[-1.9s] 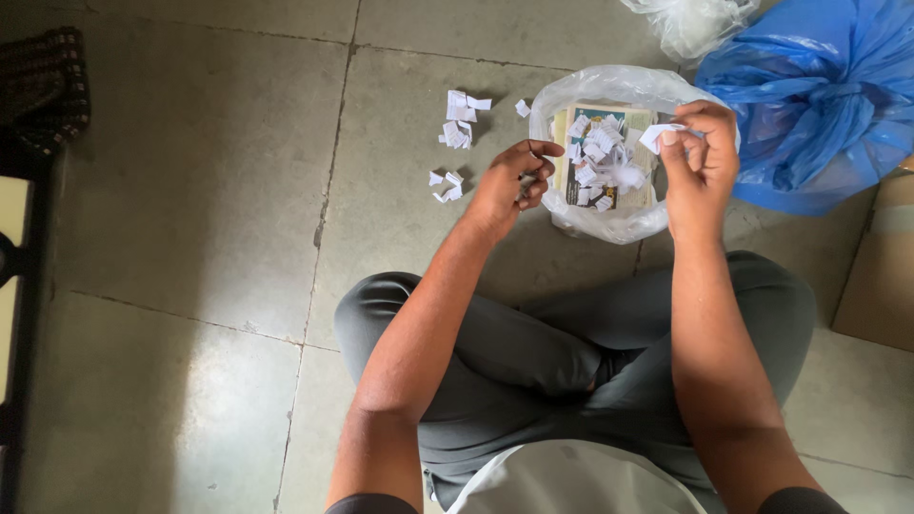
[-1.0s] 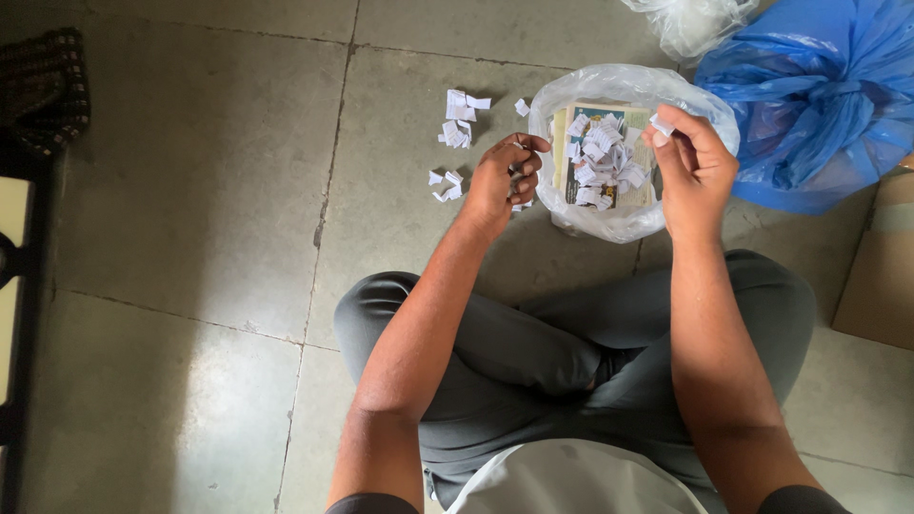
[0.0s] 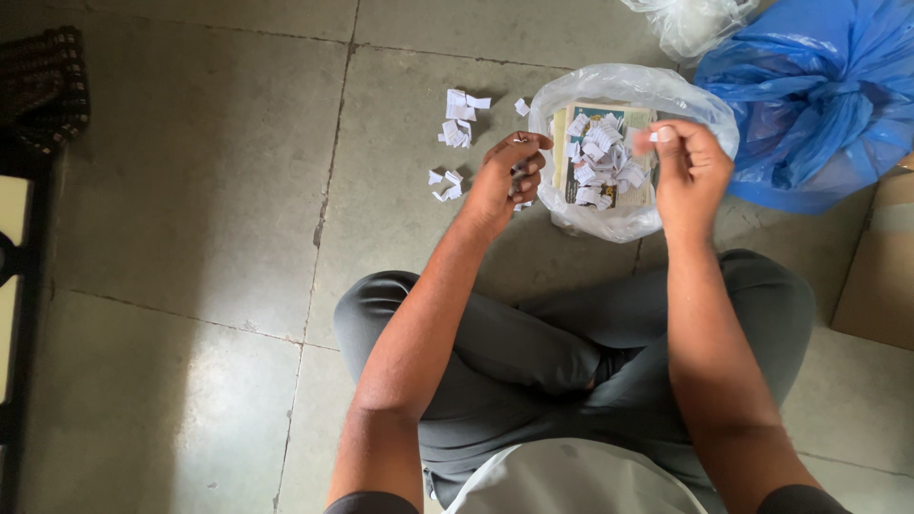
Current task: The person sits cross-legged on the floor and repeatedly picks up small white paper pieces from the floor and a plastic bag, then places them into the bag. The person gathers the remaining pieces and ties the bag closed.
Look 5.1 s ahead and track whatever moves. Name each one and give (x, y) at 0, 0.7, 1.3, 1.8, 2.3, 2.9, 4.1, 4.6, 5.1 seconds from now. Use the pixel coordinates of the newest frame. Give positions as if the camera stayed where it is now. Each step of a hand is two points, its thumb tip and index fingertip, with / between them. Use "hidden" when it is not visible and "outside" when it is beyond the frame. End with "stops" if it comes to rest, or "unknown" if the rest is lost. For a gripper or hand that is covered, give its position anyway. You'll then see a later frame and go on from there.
handful of white paper scraps: (518, 174) (542, 192) (544, 200) (531, 179) (523, 177) (529, 187) (519, 179) (515, 170) (546, 155)
white paper scrap: hidden (551, 182) (567, 181) (636, 139) hidden hidden hidden hidden hidden
left hand: (530, 145)/(545, 148) (529, 125)/(582, 173) (541, 129)/(582, 183) (526, 122)/(571, 168) (519, 121)/(557, 158) (527, 122)/(572, 153) (513, 122)/(554, 138) (514, 160)/(535, 136) (537, 148)/(558, 127)
right hand: (664, 131)/(657, 130) (561, 186)/(562, 165) (580, 179)/(583, 169) (646, 136)/(655, 132) (663, 127)/(666, 128) (601, 160)/(600, 148) (588, 194)/(571, 165) (653, 154)/(651, 121) (564, 193)/(557, 163)

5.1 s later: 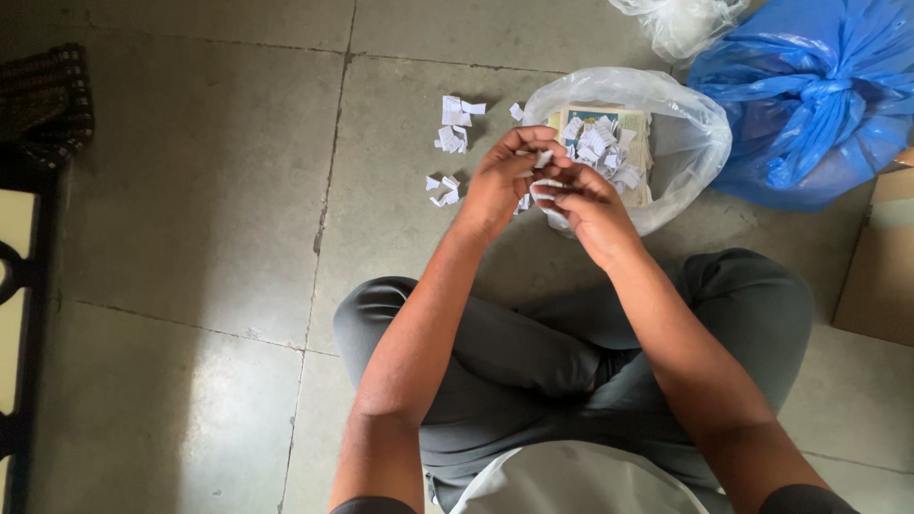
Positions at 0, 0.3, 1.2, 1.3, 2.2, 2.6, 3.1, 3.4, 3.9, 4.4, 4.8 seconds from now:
small cluster of white paper scraps: (444, 190) (444, 190) (444, 190) (444, 190) (444, 190) (444, 190) (444, 190) (456, 203) (477, 226) (429, 240) (429, 190)
pile of white paper scraps: (521, 204) (521, 204) (521, 204) (521, 204) (521, 204) (521, 204) (521, 204) (521, 204) (496, 224) stops
handful of white paper scraps: (541, 161) (552, 182) hidden hidden hidden hidden hidden hidden hidden hidden hidden
white paper scrap: hidden hidden hidden hidden (608, 156) (652, 132) hidden hidden hidden hidden hidden
left hand: (531, 155)/(552, 133) (534, 156)/(557, 131) (511, 164)/(526, 139) (516, 150)/(532, 138) (480, 113)/(507, 127) (455, 114)/(454, 119) (455, 144)/(444, 145) (472, 175)/(466, 164) (510, 162)/(514, 194) (507, 141)/(533, 185) (524, 135)/(536, 177)
right hand: (559, 198)/(552, 169) (572, 195)/(561, 164) (641, 147)/(643, 121) (631, 150)/(634, 124) (611, 153)/(614, 150) (659, 131)/(657, 127) (564, 186)/(563, 165) (509, 233)/(520, 188) (506, 230)/(503, 188) (506, 214)/(504, 200) (545, 187)/(544, 178)

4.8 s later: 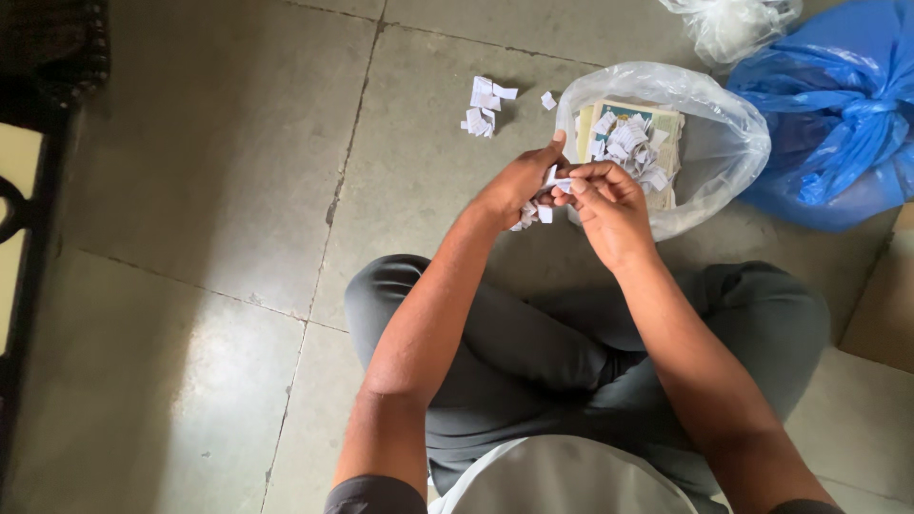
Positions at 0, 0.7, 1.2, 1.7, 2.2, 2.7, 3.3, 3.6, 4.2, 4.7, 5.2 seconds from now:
small cluster of white paper scraps: (546, 183) (552, 147) (560, 154) (573, 172) (573, 162) (574, 162) hidden hidden hidden hidden hidden
white paper scrap: (561, 183) (640, 157) hidden hidden hidden hidden hidden hidden hidden hidden hidden
white paper scrap: hidden hidden hidden (574, 181) (667, 153) hidden hidden hidden hidden hidden hidden
white paper scrap: hidden hidden hidden hidden hidden hidden (616, 184) (695, 152) hidden hidden hidden
white paper scrap: hidden hidden hidden hidden hidden hidden hidden hidden hidden (570, 200) (671, 158)
left hand: (561, 129)/(567, 174) (541, 115)/(546, 156) (544, 120)/(552, 158) (567, 131)/(570, 171) (557, 123)/(563, 163) (557, 124)/(563, 164) (580, 142)/(570, 182) (559, 125)/(553, 167) (549, 118)/(549, 162) (553, 121)/(556, 167) (547, 118)/(548, 163)
right hand: (579, 185)/(578, 176) (644, 158)/(651, 145) (634, 167)/(643, 140) (577, 196)/(587, 188) (670, 155)/(703, 141) (666, 156)/(674, 144) (598, 186)/(606, 179) (695, 148)/(701, 146) (593, 190)/(600, 176) (575, 199)/(576, 192) (681, 148)/(676, 140)

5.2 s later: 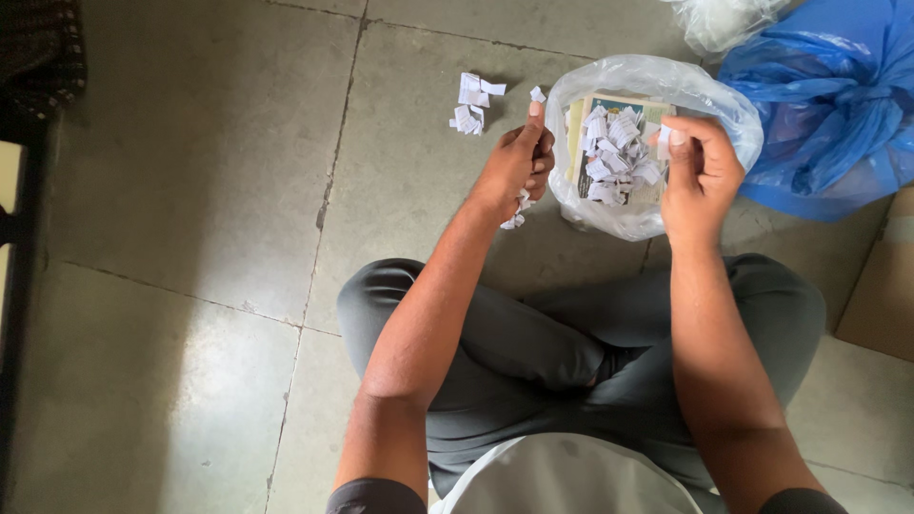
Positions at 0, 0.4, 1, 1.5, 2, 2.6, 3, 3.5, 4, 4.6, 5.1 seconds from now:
small cluster of white paper scraps: hidden hidden hidden hidden (525, 167) (501, 154) (503, 156) (503, 157) (502, 156) (502, 156) (522, 160)
white paper scrap: (664, 141) (685, 137) hidden hidden hidden hidden hidden hidden hidden hidden hidden
white paper scrap: hidden hidden hidden hidden (545, 180) (613, 148) (659, 132) (694, 126) hidden hidden hidden
left hand: (536, 104)/(538, 150) (533, 104)/(535, 152) (531, 102)/(535, 150) (528, 101)/(534, 149) (484, 86)/(526, 132) (459, 83)/(503, 124) (466, 84)/(507, 127) (467, 84)/(509, 127) (468, 84)/(509, 127) (467, 83)/(508, 128) (475, 84)/(525, 124)
right hand: (674, 131)/(669, 123) (668, 134)/(661, 128) (700, 136)/(685, 155) (702, 127)/(716, 87) (572, 177)/(545, 172) (614, 152)/(609, 133) (678, 123)/(666, 121) (695, 131)/(693, 107) (703, 117)/(690, 112) (683, 127)/(668, 115) (556, 196)/(545, 160)

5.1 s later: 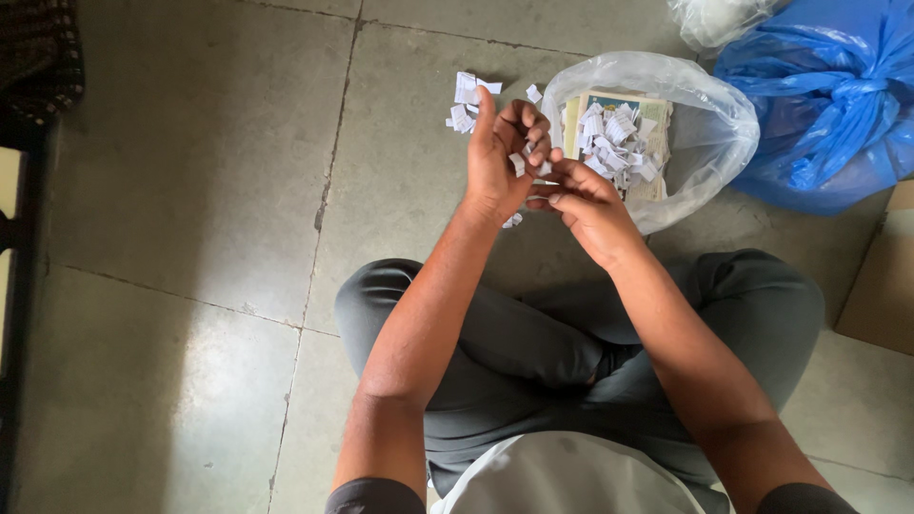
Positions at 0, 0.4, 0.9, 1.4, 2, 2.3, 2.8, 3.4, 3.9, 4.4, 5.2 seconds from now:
small cluster of white paper scraps: (520, 163) (515, 162) (511, 156) (514, 155) (513, 158) (537, 148) (527, 132) hidden hidden hidden hidden
white paper scrap: hidden hidden hidden hidden hidden hidden (619, 144) (662, 121) hidden hidden hidden
left hand: (473, 88)/(522, 127) (467, 87)/(518, 124) (467, 85)/(514, 125) (473, 86)/(518, 125) (474, 85)/(518, 124) (487, 90)/(540, 123) (528, 127)/(535, 108) (520, 130)/(526, 112) (509, 94)/(594, 103) (475, 70)/(491, 84) (510, 196)/(520, 156)
right hand: (555, 198)/(543, 162) (566, 180)/(555, 163) (673, 137)/(672, 110) (635, 151)/(638, 122) (625, 151)/(630, 125) (580, 191)/(561, 167) (617, 153)/(612, 135) (665, 126)/(661, 105) (629, 132)/(579, 149) (665, 122)/(664, 114) (666, 115)/(663, 110)

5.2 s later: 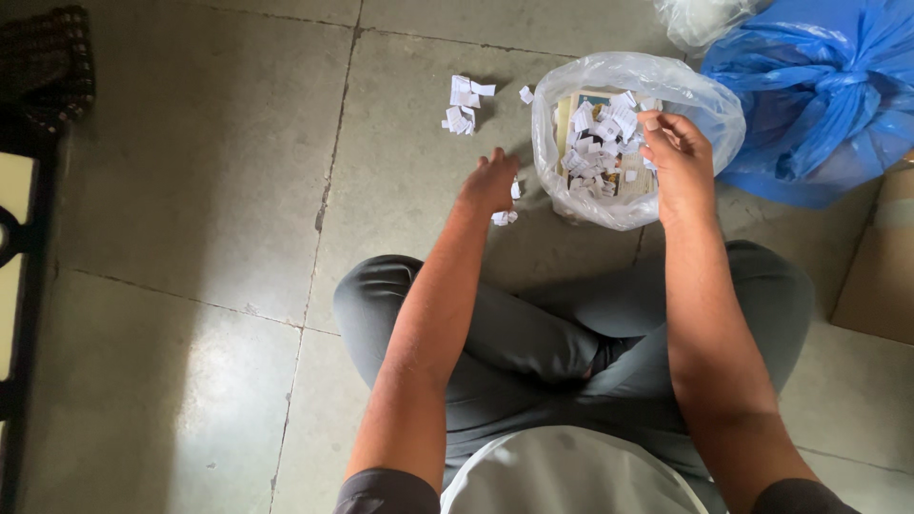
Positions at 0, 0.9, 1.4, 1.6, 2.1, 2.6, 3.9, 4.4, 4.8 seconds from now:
pile of white paper scraps: (506, 214) (500, 158) (497, 124) (495, 115) (494, 109) (509, 120) (559, 150) (511, 120) (450, 96)
white paper scrap: hidden (525, 205) (525, 205) (530, 207) (560, 202) hidden hidden hidden hidden
white paper scrap: hidden hidden hidden hidden hidden hidden (636, 134) (687, 107) (679, 110)
left hand: (504, 205)/(513, 167) (516, 186)/(523, 182) (517, 130)/(510, 120) (514, 116)/(506, 109) (505, 110)/(504, 104) (511, 121)/(512, 114) (562, 145)/(577, 143) (502, 115)/(519, 106) (437, 86)/(454, 80)
right hand: (649, 123)/(646, 119) (607, 142)/(599, 139) (526, 236)/(517, 217) (532, 243)/(522, 219) (536, 205)/(530, 196) (637, 133)/(638, 130) (634, 136)/(645, 131) (687, 116)/(696, 98) (676, 117)/(686, 96)

